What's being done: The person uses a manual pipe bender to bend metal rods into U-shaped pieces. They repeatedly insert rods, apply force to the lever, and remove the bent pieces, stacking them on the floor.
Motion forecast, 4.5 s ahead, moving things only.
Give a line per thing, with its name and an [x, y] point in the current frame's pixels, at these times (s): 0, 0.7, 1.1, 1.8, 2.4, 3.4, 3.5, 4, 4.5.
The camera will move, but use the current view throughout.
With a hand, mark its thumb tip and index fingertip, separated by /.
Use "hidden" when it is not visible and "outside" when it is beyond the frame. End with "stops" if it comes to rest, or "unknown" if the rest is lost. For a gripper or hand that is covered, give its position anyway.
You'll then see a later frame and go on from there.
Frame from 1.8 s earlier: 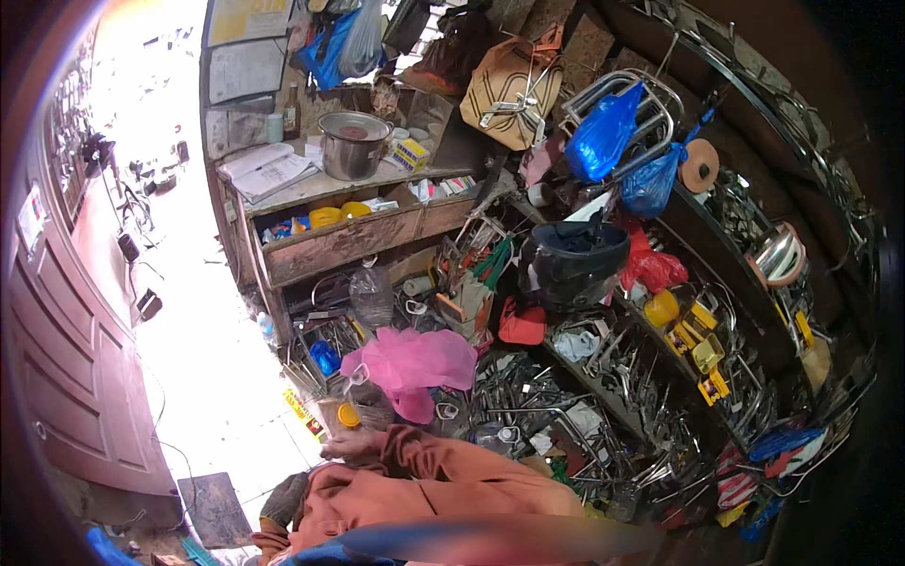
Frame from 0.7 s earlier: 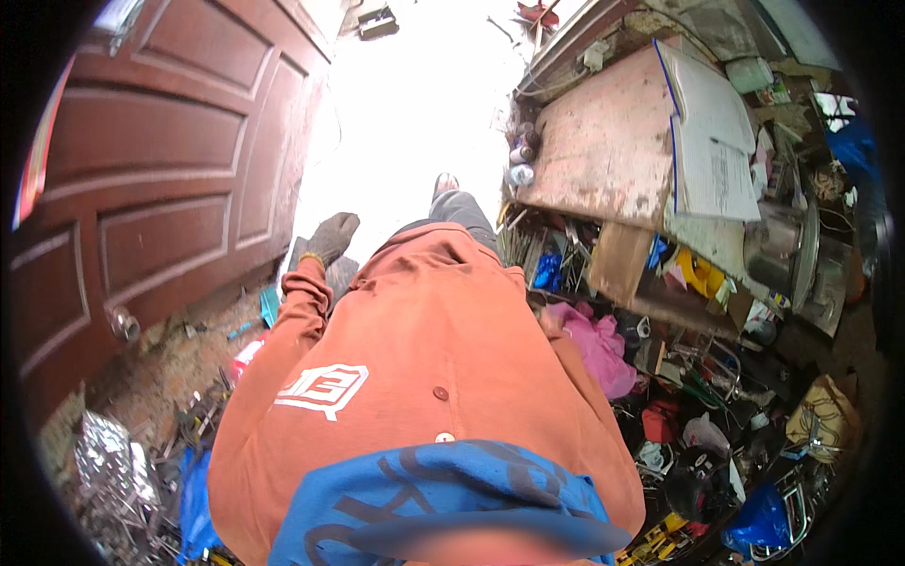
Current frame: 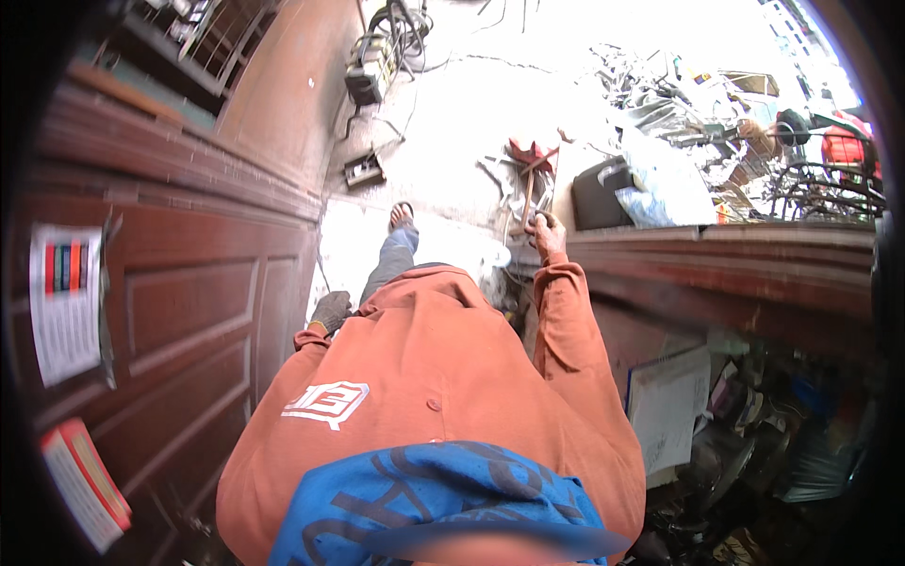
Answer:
left hand: [347, 302]/[345, 298] [369, 98]/[365, 102] [418, 51]/[416, 52] outside outside outside outside outside outside
right hand: [536, 218]/[534, 216] [496, 174]/[496, 186] [516, 92]/[516, 103] [541, 48]/[541, 58] outside outside outside outside outside

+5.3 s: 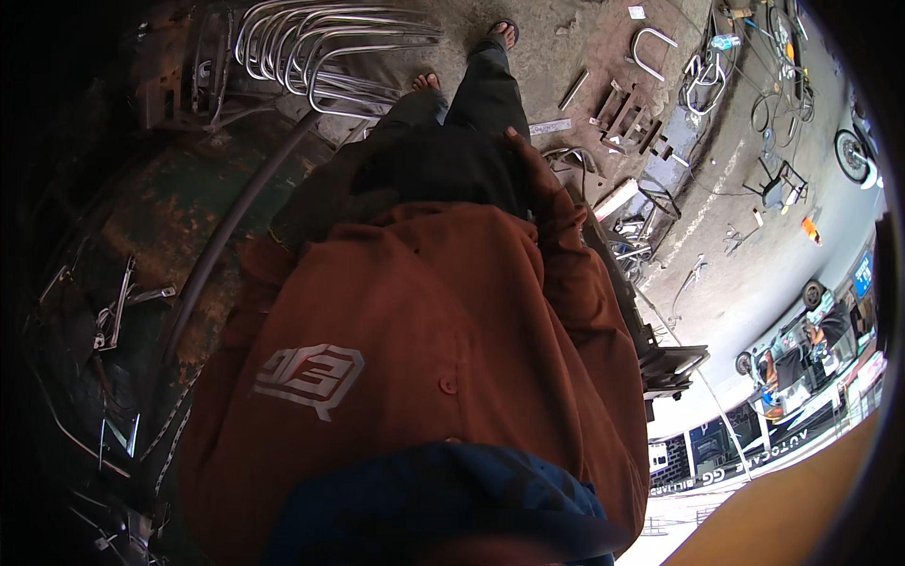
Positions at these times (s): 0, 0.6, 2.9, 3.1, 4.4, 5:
long straight steel pipe: [302, 208] [302, 208] [302, 208] [302, 208] [384, 268] [728, 258]
left hand: [393, 191]/[396, 139] [478, 98]/[480, 54] outside [672, 115]/[669, 107] [643, 197]/[642, 182] [763, 223]/[753, 227]
right hand: [510, 126]/[484, 139] [610, 10]/[562, 12] [423, 73]/[422, 67] [356, 59]/[356, 52] [409, 253]/[406, 255] [672, 331]/[690, 310]

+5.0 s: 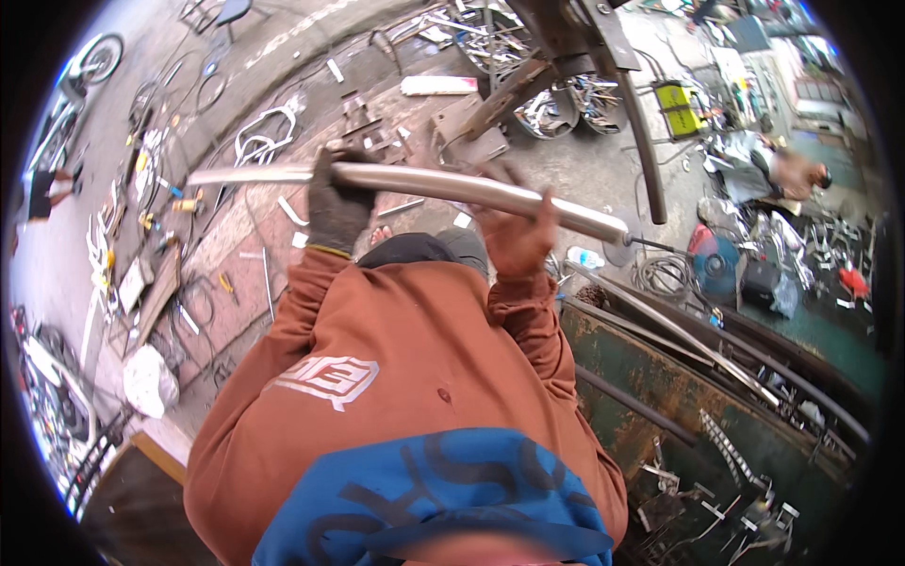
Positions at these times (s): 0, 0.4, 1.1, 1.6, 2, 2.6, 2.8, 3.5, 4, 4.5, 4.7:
long straight steel pipe: [417, 181] [249, 162] [249, 102] [237, 18] outside outside outside outside outside outside outside
U-shaped steel tube: hidden outside [534, 23] [547, 1] [547, 4] outside stops
pipe bender lever arm: [625, 78] [625, 78] [625, 78] [625, 78] [625, 78] [625, 92] [638, 108] [636, 76] stops
left hand: [322, 151]/[342, 153] [166, 169]/[174, 162] [154, 101]/[160, 92] [148, 32]/[156, 25] outside outside outside outside outside outside outside
right hand: [548, 190]/[506, 168] [675, 60]/[662, 50] outside outside outside [683, 137]/[691, 144] [666, 133]/[672, 138] [546, 6]/[542, 13] [563, 4]/[547, 2] [560, 1]/outside [554, 7]/[540, 7]

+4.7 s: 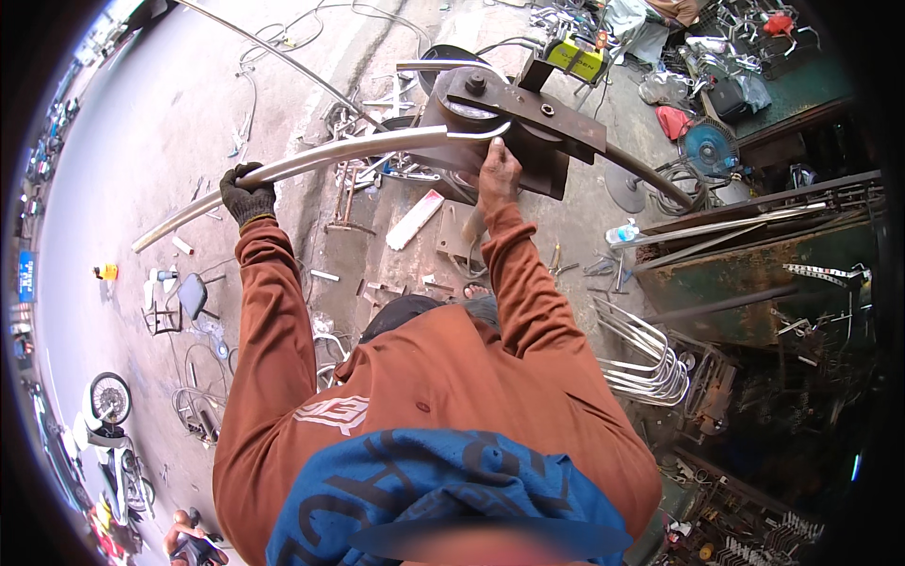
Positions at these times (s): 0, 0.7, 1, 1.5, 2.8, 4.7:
long straight steel pipe: [283, 168] [314, 149] [296, 158] [332, 140] [228, 192] [226, 322]
U-shaped steel tube: [502, 129] [511, 125] [471, 127] hidden hidden hidden
left hand: [232, 171]/[234, 172] [273, 145]/[279, 144] [287, 148]/[298, 150] [134, 220]/[146, 209] [152, 211]/[160, 216] [215, 215]/[224, 218]
right hand: [497, 137]/[481, 140] [402, 201]/[390, 200] [388, 118]/[367, 115] [396, 104]/[368, 107] [179, 202]/[185, 196] [226, 318]/[230, 309]

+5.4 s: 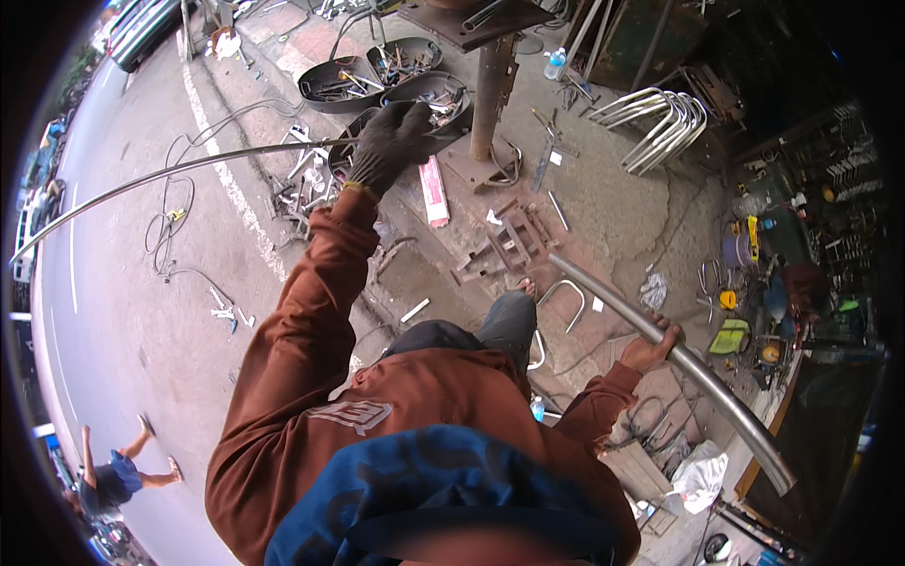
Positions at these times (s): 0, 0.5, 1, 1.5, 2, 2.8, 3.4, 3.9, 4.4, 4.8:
long straight steel pipe: [672, 350] [716, 257] [712, 230] [677, 71] [638, 6] outside outside outside outside outside
U-shaped steel tube: [488, 14] outside [486, 1] outside outside [454, 26] [473, 16] [474, 8] [565, 69] [483, 15]
left hand: [421, 107]/[414, 109] [443, 5]/[408, 12] [448, 39]/[417, 39] [446, 24]/[442, 30] [424, 42]/[438, 34] [365, 41]/[377, 39] [430, 40]/[426, 62] [426, 30]/[421, 47] [511, 88]/[492, 95] [447, 55]/[431, 61]
right hand: [674, 326]/[672, 327] [699, 239]/[697, 243] [695, 212]/[694, 217] [664, 54]/[664, 60] outside/[623, 2] outside outside outside outside outside

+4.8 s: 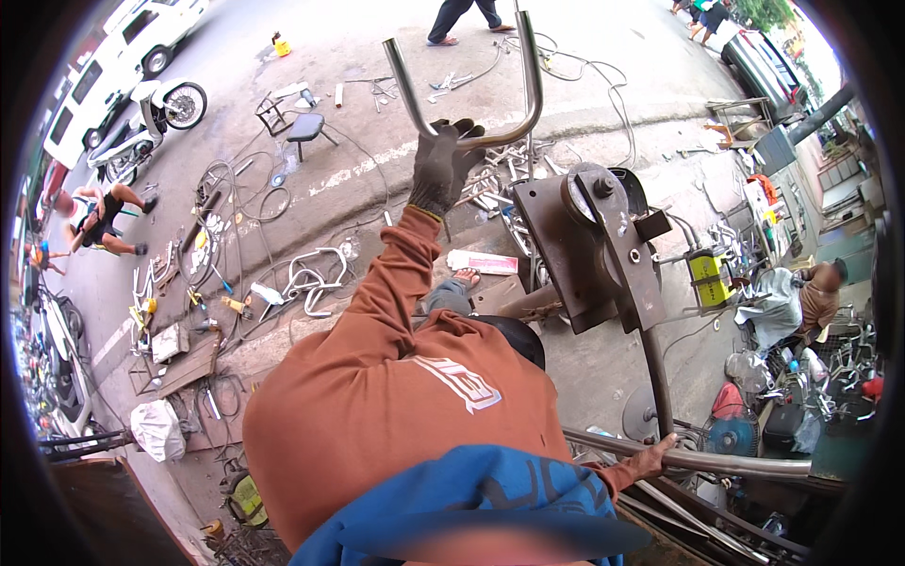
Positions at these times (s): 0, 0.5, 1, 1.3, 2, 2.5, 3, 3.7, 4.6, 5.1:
long straight steel pipe: [676, 458] [695, 471] [708, 365] [713, 347] [715, 395] [703, 459] [679, 484] [671, 473] [673, 469] [694, 483]
U-shaped steel tube: [477, 141] [523, 133] [603, 231] [618, 336] [632, 388] [494, 285] [475, 280] [542, 195] [579, 242] [570, 227]
pipe bender lever arm: [646, 323] [647, 324] [663, 344] [663, 344] [663, 344] [655, 329] [643, 327] [634, 350] [635, 337] [654, 324]
left hand: [449, 126]/[451, 121] [488, 118]/[488, 112] [607, 190]/[614, 180] [664, 314]/[673, 316] [623, 381]/[662, 351] [489, 156]/[511, 173] [495, 164]/[515, 185] [578, 139]/[576, 147] [527, 175]/[533, 189] [539, 188]/[533, 181]
right hand: [675, 433]/[673, 439] [670, 439]/[675, 440] [667, 356]/[676, 327] [680, 337]/[684, 314] [692, 367]/[693, 366] [690, 433]/[698, 430] [675, 464]/[674, 464] [657, 453]/[659, 452] [664, 451]/[666, 447] [680, 460]/[693, 462]

